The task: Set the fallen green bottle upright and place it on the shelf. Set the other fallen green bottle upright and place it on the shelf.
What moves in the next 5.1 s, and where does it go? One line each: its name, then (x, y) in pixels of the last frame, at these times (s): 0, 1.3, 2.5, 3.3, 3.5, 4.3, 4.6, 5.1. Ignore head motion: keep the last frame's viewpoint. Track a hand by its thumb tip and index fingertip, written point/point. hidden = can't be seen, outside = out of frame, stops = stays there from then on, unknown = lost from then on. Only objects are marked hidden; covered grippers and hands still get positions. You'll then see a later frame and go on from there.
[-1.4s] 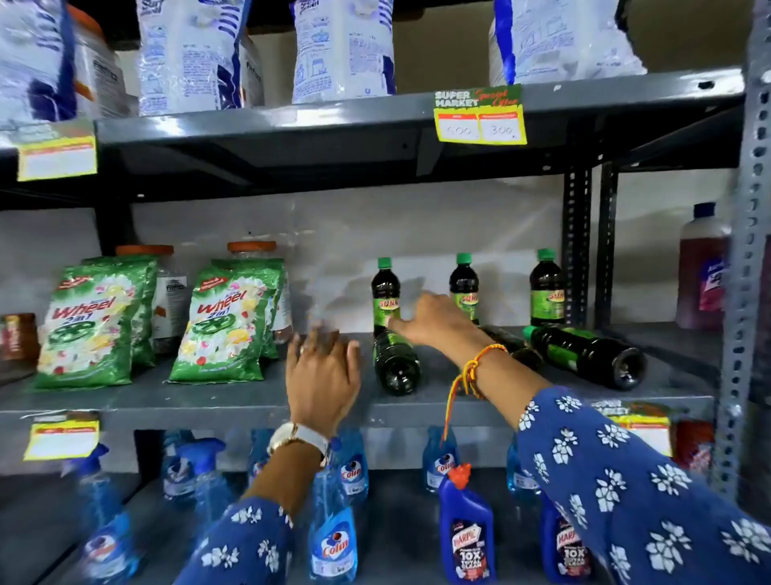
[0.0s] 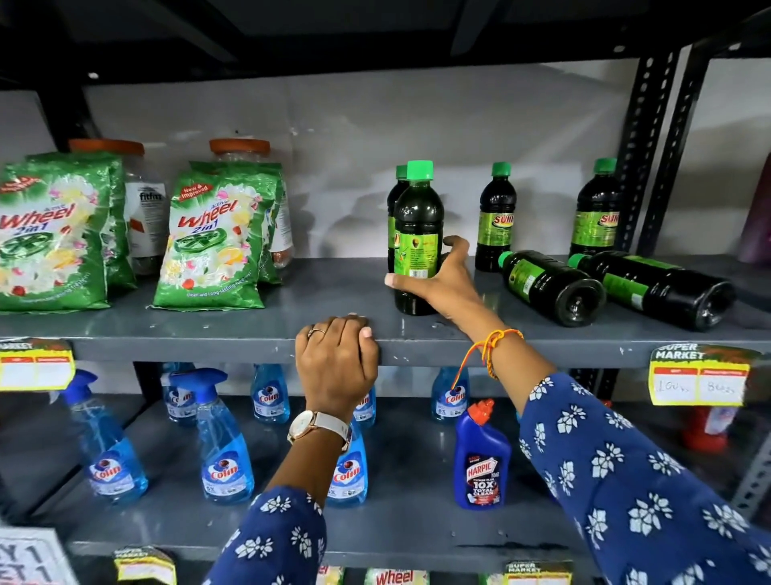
dark Sunny bottle with green cap: (551, 287) (551, 287) (551, 287) (545, 238) stops
left hand: (359, 326)/(357, 329) (360, 326)/(356, 331) (414, 335)/(408, 319) (512, 320)/(503, 336) stops
right hand: (390, 280)/(436, 243) (397, 286)/(418, 264) (511, 228)/(542, 224) (519, 265)/(543, 250) (510, 265)/(543, 246) (519, 270)/(544, 253) (516, 276)/(542, 256) (521, 280)/(533, 265)

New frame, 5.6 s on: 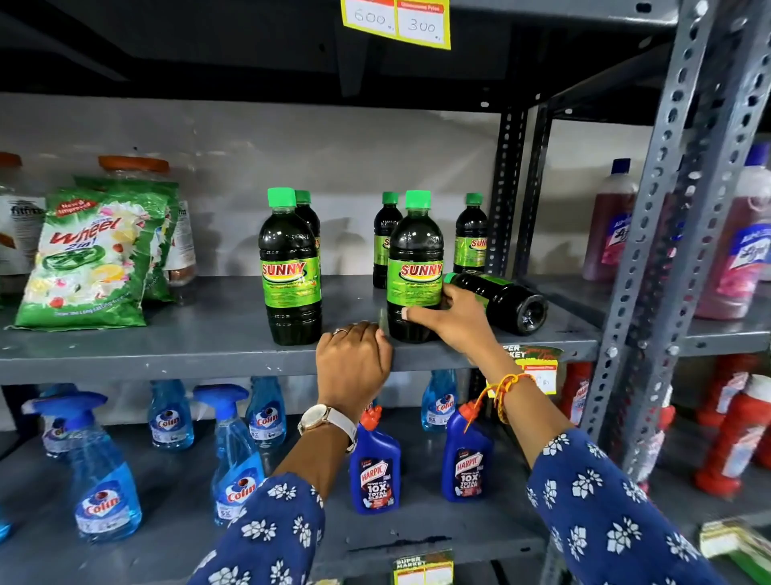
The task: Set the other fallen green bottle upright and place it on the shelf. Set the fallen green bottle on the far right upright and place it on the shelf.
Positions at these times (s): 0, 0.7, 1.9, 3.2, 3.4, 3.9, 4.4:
dark Sunny bottle with green cap: (500, 302) (500, 302) (511, 261) (503, 259) (515, 260) (524, 269) (525, 269)
left hand: (376, 332)/(373, 347) (377, 333)/(373, 347) (478, 332)/(472, 333) (479, 334)/(472, 336) (487, 338)/(479, 342) stops
right hand: (402, 312)/(413, 293) (400, 312)/(413, 292) (493, 292)/(507, 267) (489, 293)/(508, 268) (498, 299)/(517, 269) (509, 311)/(528, 280) (513, 305)/(534, 273)

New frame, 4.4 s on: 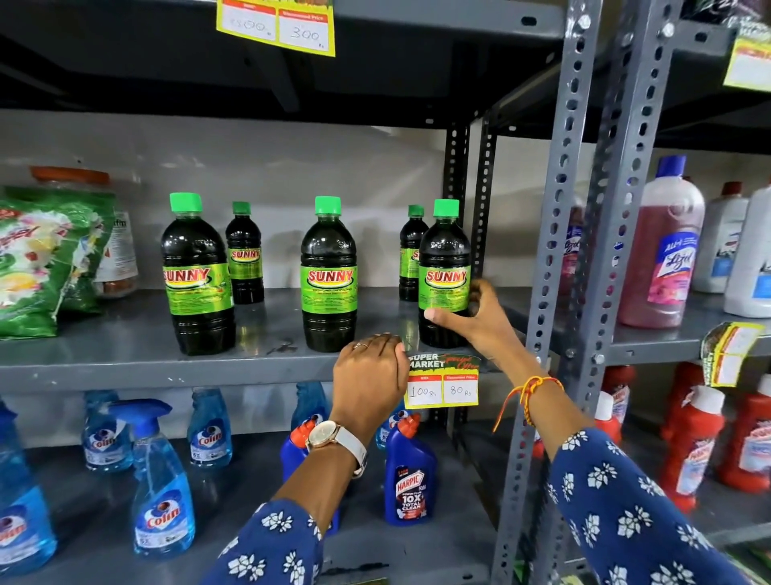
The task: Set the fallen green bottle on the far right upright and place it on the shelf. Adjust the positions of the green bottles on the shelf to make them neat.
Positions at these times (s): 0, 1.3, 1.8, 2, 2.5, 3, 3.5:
left hand: (399, 347)/(397, 356) (232, 329)/(181, 293) (231, 333)/(181, 294) (238, 330)/(171, 281) (363, 294)/(290, 255) (360, 325)/(309, 306) (358, 325)/(309, 305)
right hand: (427, 312)/(458, 281) (305, 335)/(312, 309) (307, 338)/(313, 308) (305, 327)/(328, 282) (447, 299)/(453, 282) (427, 336)/(429, 307) (424, 334)/(431, 309)

